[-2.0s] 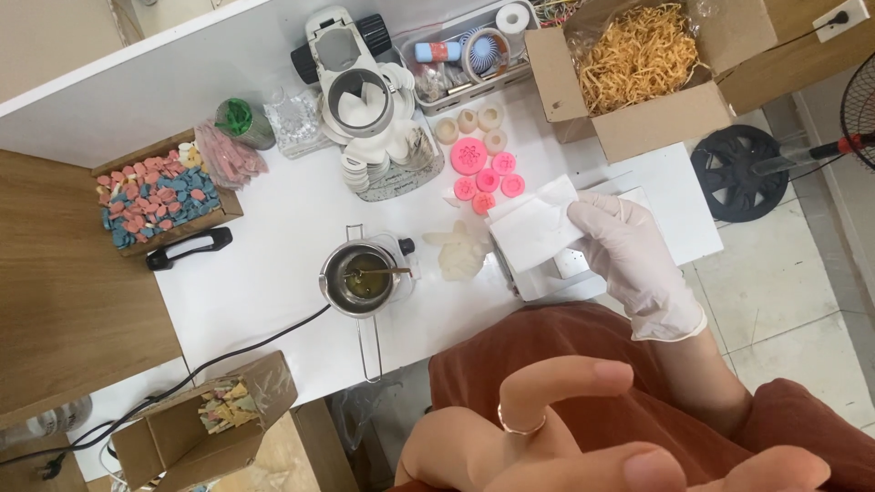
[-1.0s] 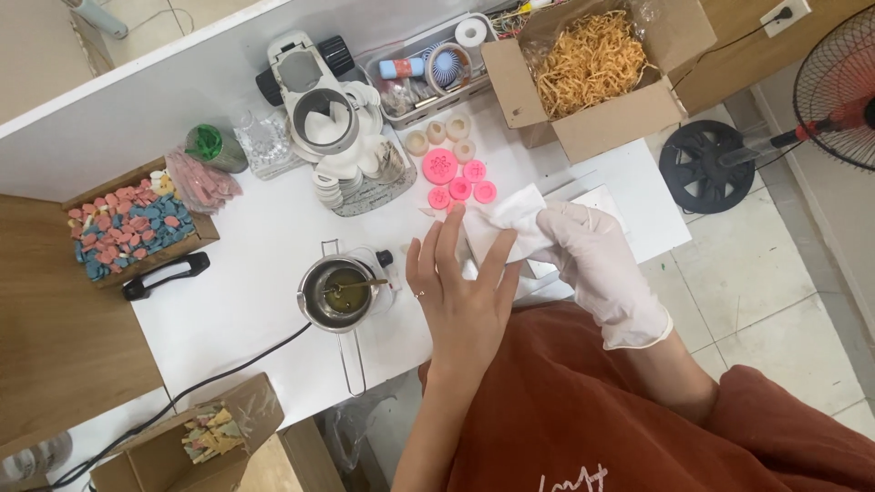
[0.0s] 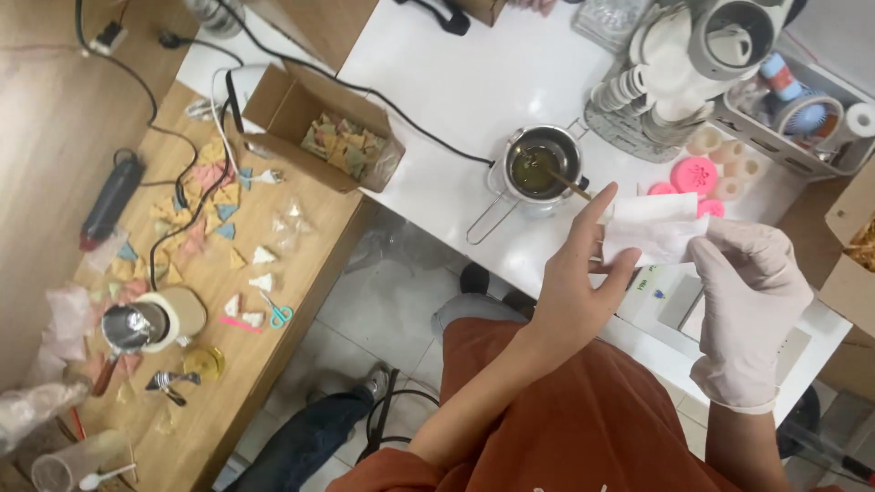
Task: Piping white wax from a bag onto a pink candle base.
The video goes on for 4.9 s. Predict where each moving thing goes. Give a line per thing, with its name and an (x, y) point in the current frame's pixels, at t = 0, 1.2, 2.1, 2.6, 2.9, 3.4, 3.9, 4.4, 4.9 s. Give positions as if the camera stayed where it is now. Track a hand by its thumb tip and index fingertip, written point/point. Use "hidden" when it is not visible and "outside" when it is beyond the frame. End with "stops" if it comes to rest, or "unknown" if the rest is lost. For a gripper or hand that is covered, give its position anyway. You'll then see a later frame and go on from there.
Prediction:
white paper tissue: (654, 228) (525, 264) (431, 263) (461, 256) (516, 262) (727, 126) hidden hidden hidden
piping bag of white wax: hidden (268, 365) (268, 365) (268, 365) (268, 365) (268, 365) (268, 365) (268, 365) (287, 333)
left hand: (635, 256)/(611, 188) (474, 273)/(490, 264) (419, 277)/(419, 257) (461, 284)/(446, 249) (510, 273)/(509, 250) (541, 293)/(533, 284) (529, 318)/(527, 313) (468, 370)/(463, 352) (218, 368)/(202, 351)
right hand: (693, 251)/(707, 240) (553, 231)/(551, 227) (469, 236)/(454, 221) (505, 243)/(497, 234) (541, 238)/(529, 236) (768, 116)/(767, 106) (763, 48)/(788, 21) (432, 320)/(399, 263) (335, 343)/(291, 317)

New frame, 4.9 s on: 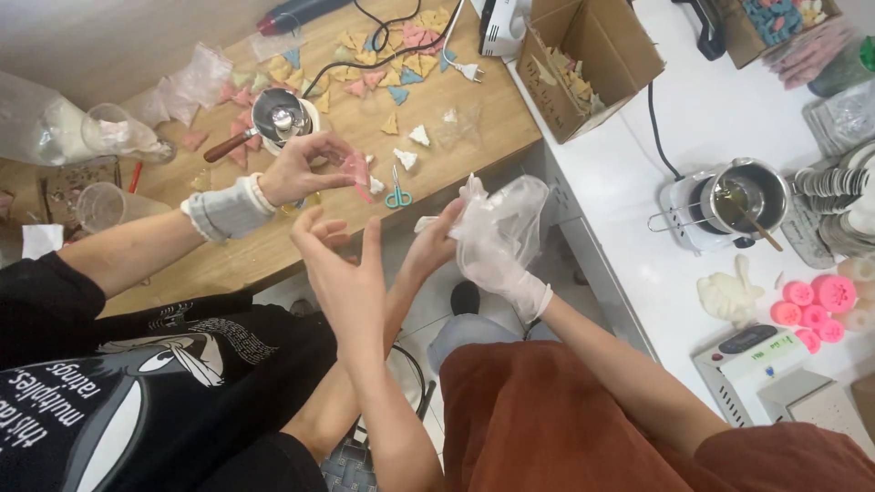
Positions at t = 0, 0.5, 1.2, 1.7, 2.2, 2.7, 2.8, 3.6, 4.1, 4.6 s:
piping bag of white wax: (476, 225) (527, 211) (812, 222) outside outside outside outside outside outside outside
pink tree-shaped candle base: (357, 172) (360, 187) (610, 249) outside outside outside outside outside (808, 277) (842, 286)
left hand: (382, 214)/(377, 188) (362, 208)/(361, 177) (580, 283)/(552, 238) (838, 347)/(846, 279) outside outside outside outside (755, 293)/(742, 254) (777, 303)/(770, 265)
right hand: (458, 267)/(448, 217) (496, 216)/(502, 193) (783, 204)/(729, 212) outside outside outside outside outside outside outside

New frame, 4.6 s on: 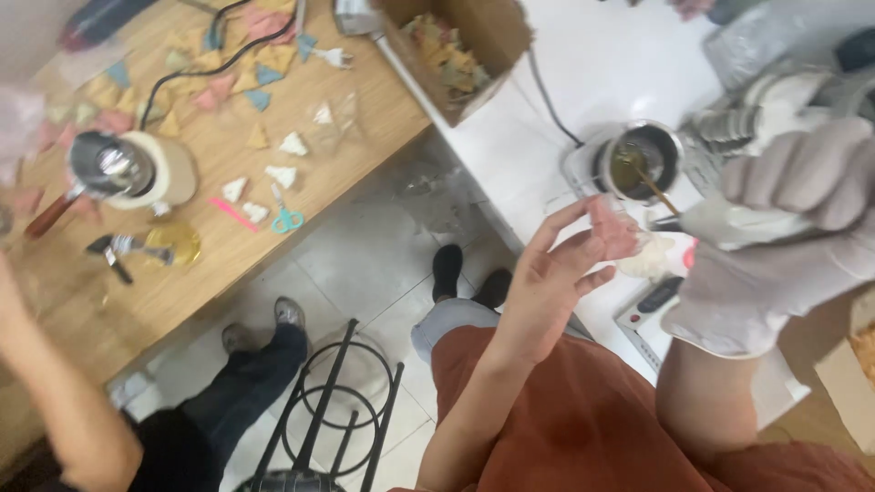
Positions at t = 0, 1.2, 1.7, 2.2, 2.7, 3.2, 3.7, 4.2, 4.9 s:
piping bag of white wax: (786, 212) outside outside outside outside outside outside outside outside
pink tree-shaped candle base: (614, 230) (749, 280) (754, 286) (767, 295) (768, 300) (765, 300) (762, 299) (757, 291) (730, 302)
left hand: (596, 246)/(597, 205) (739, 290)/(748, 238) (738, 298)/(749, 242) (750, 313)/(758, 252) (752, 317)/(759, 255) (749, 317)/(758, 256) (747, 315)/(755, 254) (742, 308)/(750, 247) (711, 288)/(731, 249)
right hand: (869, 181)/(816, 226) outside outside outside outside outside outside outside outside

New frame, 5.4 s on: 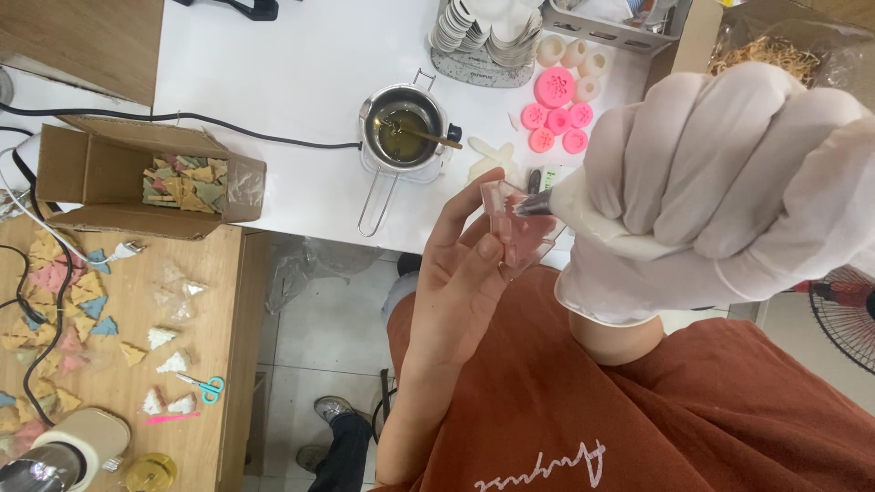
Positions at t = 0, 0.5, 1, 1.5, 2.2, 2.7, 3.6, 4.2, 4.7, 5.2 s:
piping bag of white wax: (697, 198) (696, 210) (698, 211) (704, 214) (703, 216) (705, 212) (759, 205) (838, 252) outside (856, 241)
pink tree-shaped candle base: (517, 227) (515, 229) (516, 226) (518, 224) (520, 222) (521, 221) (519, 220) (574, 210) (612, 190) (607, 187)
left hand: (497, 240)/(493, 176) (498, 241)/(493, 177) (500, 238)/(497, 177) (503, 242)/(499, 178) (504, 239)/(498, 176) (504, 240)/(497, 175) (485, 226)/(503, 167) (546, 213)/(561, 160) (585, 195)/(602, 152) (581, 194)/(596, 157)
right hand: (810, 185)/(744, 219) (742, 182)/(709, 233) (745, 199)/(698, 239) (758, 192)/(705, 246) (756, 218)/(697, 251) (787, 216)/(701, 244) outside/(811, 243) outside/(848, 278) outside/(862, 279) outside/(831, 270)

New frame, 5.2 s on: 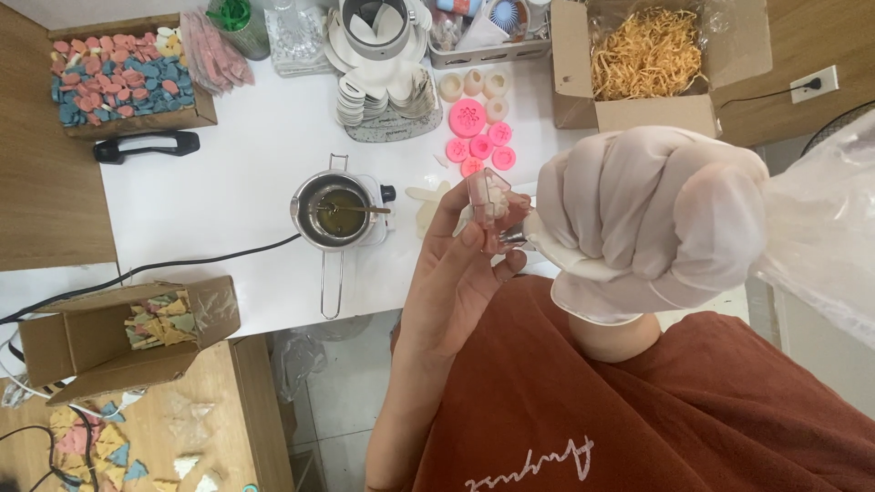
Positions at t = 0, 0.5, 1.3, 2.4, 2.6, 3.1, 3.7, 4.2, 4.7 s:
piping bag of white wax: (666, 230) (666, 230) (662, 219) (657, 221) (657, 221) (672, 220) (705, 216) (686, 235) (683, 238)
pink tree-shaped candle base: (496, 209) (498, 211) (500, 215) (496, 216) (496, 215) (496, 216) (497, 223) (487, 229) (488, 230)
right hand: (678, 197)/(661, 258) (670, 206)/(661, 255) (710, 202)/(655, 242) (634, 227)/(659, 241) (616, 255)/(647, 256) (698, 197)/(679, 244) (821, 203)/(756, 240) (725, 226)/(687, 273) (683, 232)/(657, 273)

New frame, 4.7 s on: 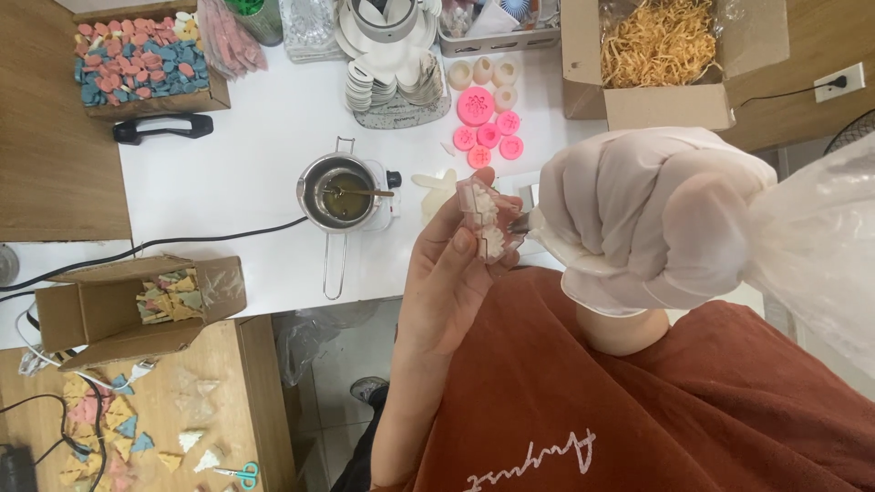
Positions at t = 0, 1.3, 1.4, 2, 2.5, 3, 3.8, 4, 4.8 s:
piping bag of white wax: (677, 225) (668, 224) (664, 225) (649, 204) (651, 200) (733, 177) (674, 142) (668, 140) (577, 109)
pink tree-shaped candle base: (489, 220) (491, 220) (491, 220) (484, 211) (483, 208) (475, 210) (467, 199) (462, 198) (419, 219)
left hand: (466, 229)/(484, 176) (468, 230)/(483, 178) (465, 229)/(481, 178) (459, 219)/(477, 175) (458, 220)/(474, 180) (439, 211)/(475, 166) (439, 207)/(452, 162) (431, 204)/(456, 166) (390, 234)/(402, 188)
right hand: (674, 218)/(653, 262) (683, 241)/(643, 259) (651, 231)/(638, 255) (643, 198)/(615, 230) (661, 186)/(628, 223) outside/(796, 207) (757, 60)/(695, 147) (743, 66)/(698, 143) (591, 17)/(599, 117)

